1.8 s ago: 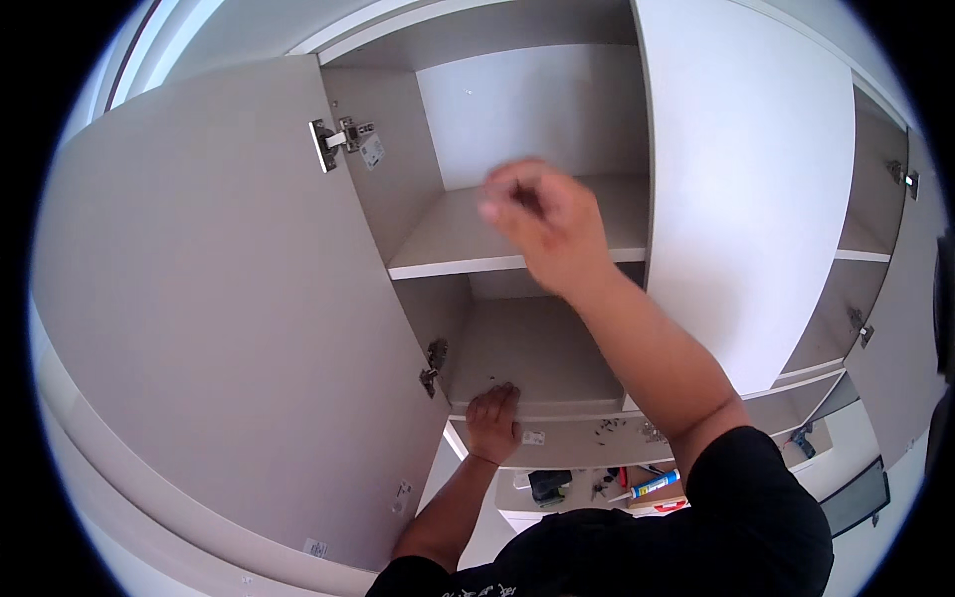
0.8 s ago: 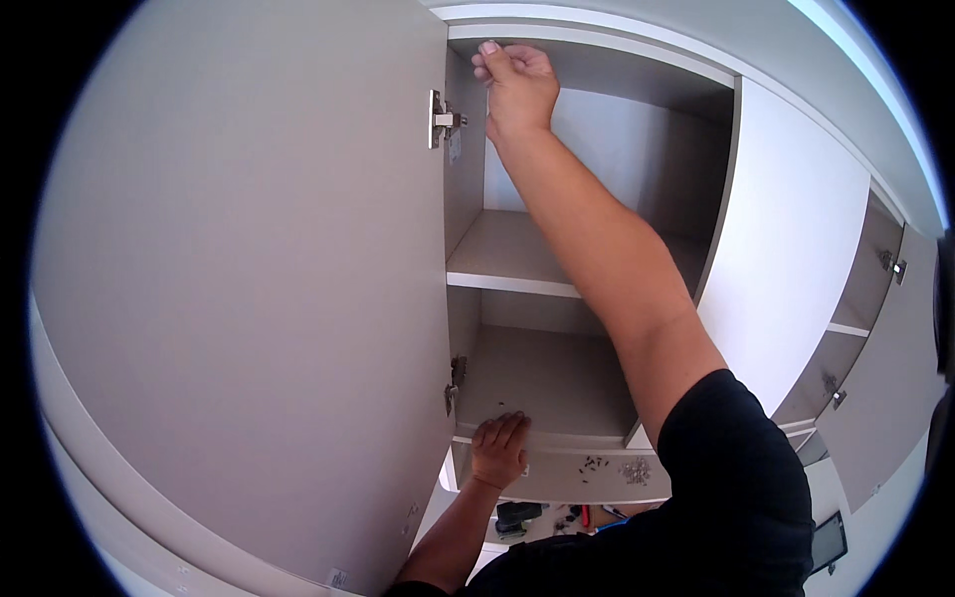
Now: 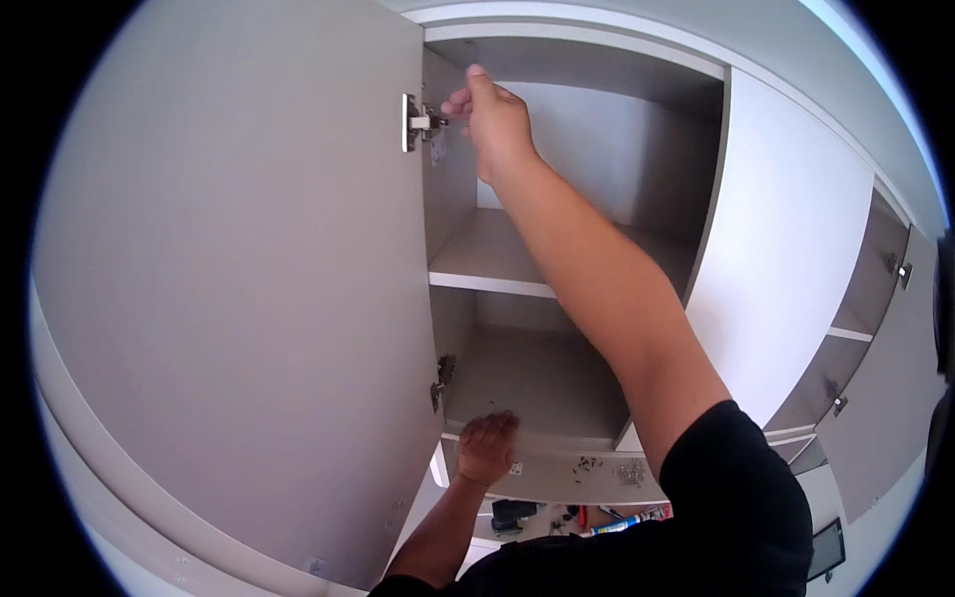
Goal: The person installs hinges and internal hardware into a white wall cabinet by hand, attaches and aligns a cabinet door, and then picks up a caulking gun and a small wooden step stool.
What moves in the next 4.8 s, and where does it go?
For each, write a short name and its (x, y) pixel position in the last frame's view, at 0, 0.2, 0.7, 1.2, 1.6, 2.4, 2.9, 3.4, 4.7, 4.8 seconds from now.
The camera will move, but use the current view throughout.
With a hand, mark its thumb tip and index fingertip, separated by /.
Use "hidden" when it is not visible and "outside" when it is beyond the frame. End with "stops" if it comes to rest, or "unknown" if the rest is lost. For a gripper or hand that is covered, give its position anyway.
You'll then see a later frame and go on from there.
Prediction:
left hand: (510, 446)/(516, 421) (503, 446)/(509, 420) (496, 450)/(499, 419) (495, 441)/(497, 411) (488, 457)/(487, 420) (504, 451)/(499, 415) (488, 447)/(500, 420) (497, 446)/(506, 424) stops
right hand: (472, 65)/(454, 100) (492, 203)/(492, 209) (638, 549)/(638, 548) (648, 488)/(645, 485) (628, 457)/(633, 444) (651, 507)/(647, 503) (518, 141)/(507, 136) (476, 118)/(471, 111) (472, 101)/(470, 100) (470, 102)/(468, 101)

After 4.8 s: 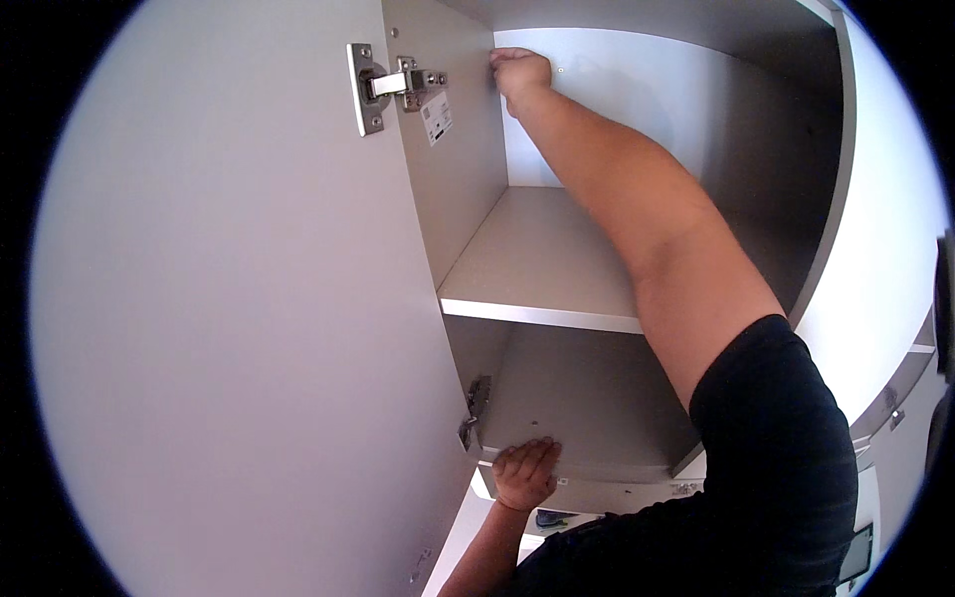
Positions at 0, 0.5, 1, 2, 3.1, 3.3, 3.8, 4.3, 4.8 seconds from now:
white cabinet door: (883, 239) (883, 239) (883, 239) (941, 347) hidden hidden hidden (860, 442) (803, 384)
left hand: (549, 467)/(559, 446) (548, 467)/(558, 447) (552, 467)/(565, 444) (536, 472)/(545, 449) (526, 461)/(542, 445) (528, 463)/(538, 447) (524, 465)/(537, 446) (532, 467)/(549, 449) (517, 462)/(533, 442)
right hand: (492, 59)/(489, 59) (502, 77)/(494, 56) (500, 78)/(484, 64) (860, 456)/(893, 437) unknown

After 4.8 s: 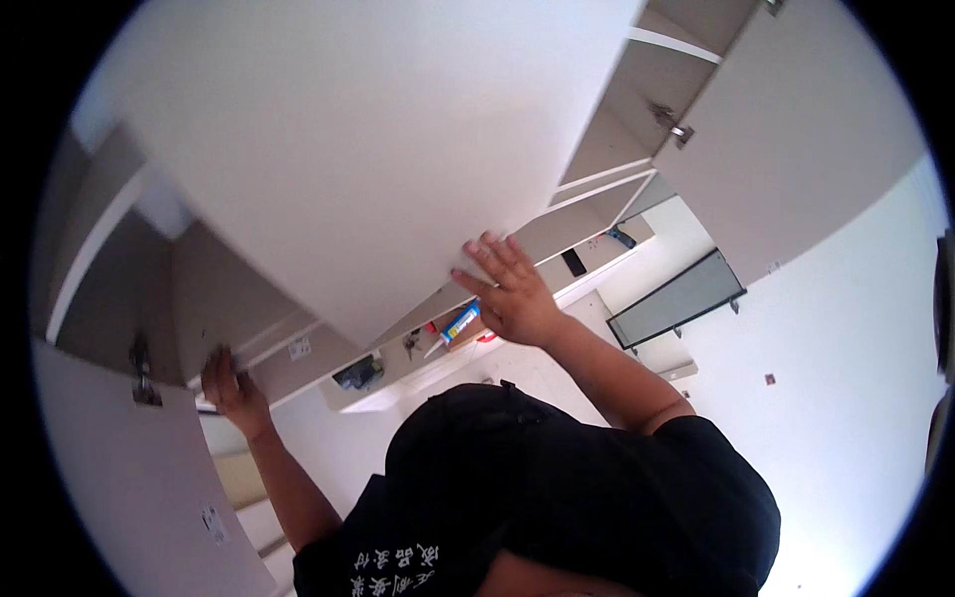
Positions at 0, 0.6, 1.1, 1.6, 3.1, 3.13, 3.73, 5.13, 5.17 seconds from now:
white cabinet door: (380, 134) outside stops
left hand: (236, 376)/(225, 352) (245, 373)/(222, 346) (262, 348)/(248, 322) (249, 353)/(229, 324) (252, 340)/(235, 308) (252, 342)/(235, 310) (255, 342)/(238, 312) (293, 342)/(264, 292) (293, 344)/(264, 294)
right hand: (486, 302)/(459, 277) (529, 336)/(521, 321) (471, 302)/(462, 283) (463, 293)/(455, 284) (543, 284)/(542, 278) (540, 285)/(539, 279) (444, 276)/(438, 266) (710, 53)/(708, 47) (712, 38)/(708, 30)

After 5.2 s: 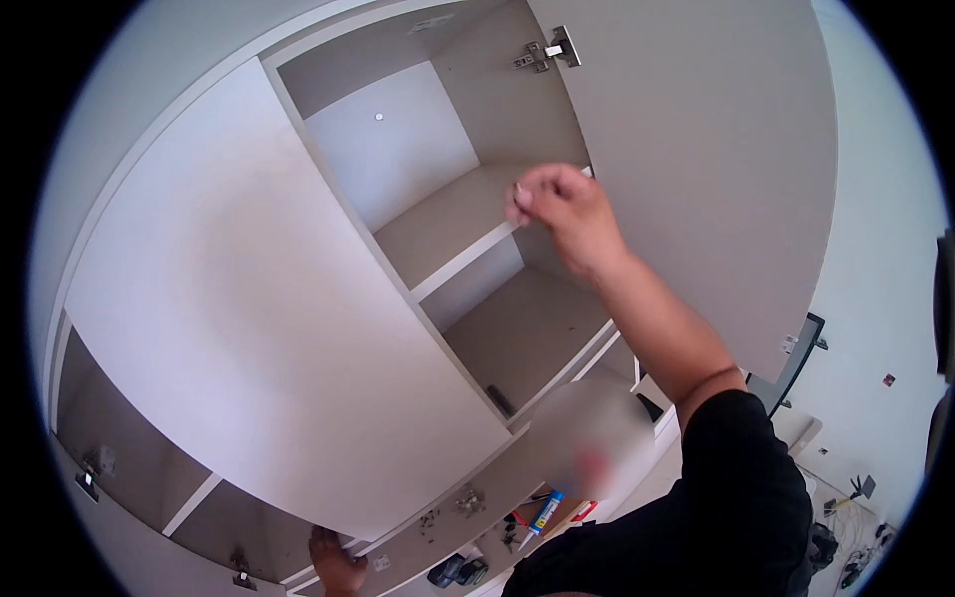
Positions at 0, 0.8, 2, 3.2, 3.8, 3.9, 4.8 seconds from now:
left hand: (362, 555)/(330, 523) (342, 533)/(344, 526) (341, 533)/(345, 524) (350, 538)/(345, 527) (367, 532)/(349, 522) (369, 530)/(349, 521) (357, 549)/(332, 531)
right hand: (520, 193)/(515, 187) (488, 12)/(488, 12) outside/(482, 19) outside/(486, 20) outside/(483, 18) outside/(486, 15) (512, 126)/(511, 158)

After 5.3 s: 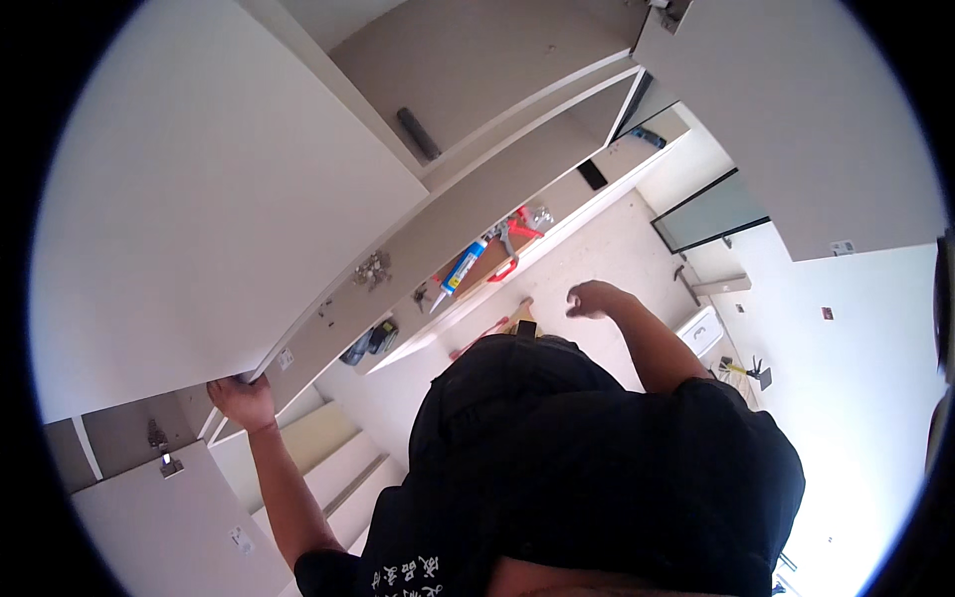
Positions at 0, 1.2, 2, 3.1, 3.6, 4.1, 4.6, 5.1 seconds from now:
caulking gun with blue cartridge: (475, 254) (478, 261) (518, 345) (331, 441) (355, 383) (415, 327) (478, 285) (473, 246)
left hand: (248, 361)/(222, 350) (198, 415)/(194, 392) (253, 361)/(228, 350) (371, 423)/(360, 371) (343, 385)/(356, 354) (367, 352)/(379, 328) (347, 361)/(338, 349) (365, 369)/(345, 348)
right hand: (566, 309)/(571, 297) (463, 249)/(458, 239) (531, 346)/(527, 332) (436, 369)/(406, 346) (544, 326)/(540, 310) (535, 306)/(530, 293) (569, 290)/(559, 274) (562, 257)/(559, 248)

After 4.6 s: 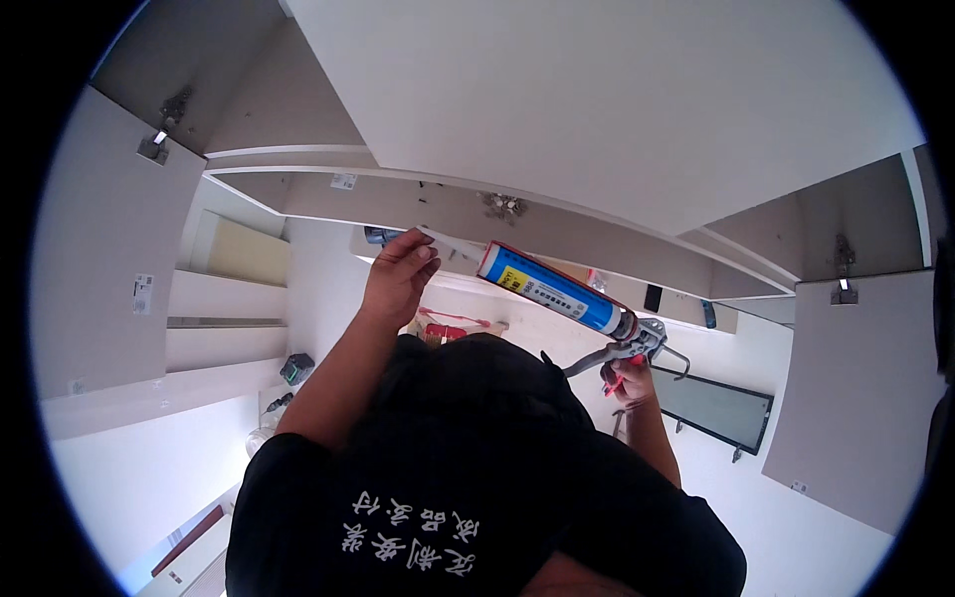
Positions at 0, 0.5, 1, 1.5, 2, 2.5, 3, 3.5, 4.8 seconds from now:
caulking gun with blue cartridge: (575, 303) (590, 273) (654, 252) (642, 245) stops
left hand: (420, 250)/(421, 232) (426, 270)/(426, 237) (423, 299)/(428, 268) (448, 309)/(473, 258) (530, 338)/(580, 265) (899, 279)/(927, 230) unknown
right hand: (612, 365)/(613, 347) (628, 340)/(629, 331) (660, 253)/(651, 252) (647, 251)/(653, 257) (732, 284)/(739, 277) (745, 245)/(757, 231) (737, 238)/(753, 225) (732, 241)/(748, 227) (730, 242)/(745, 229)

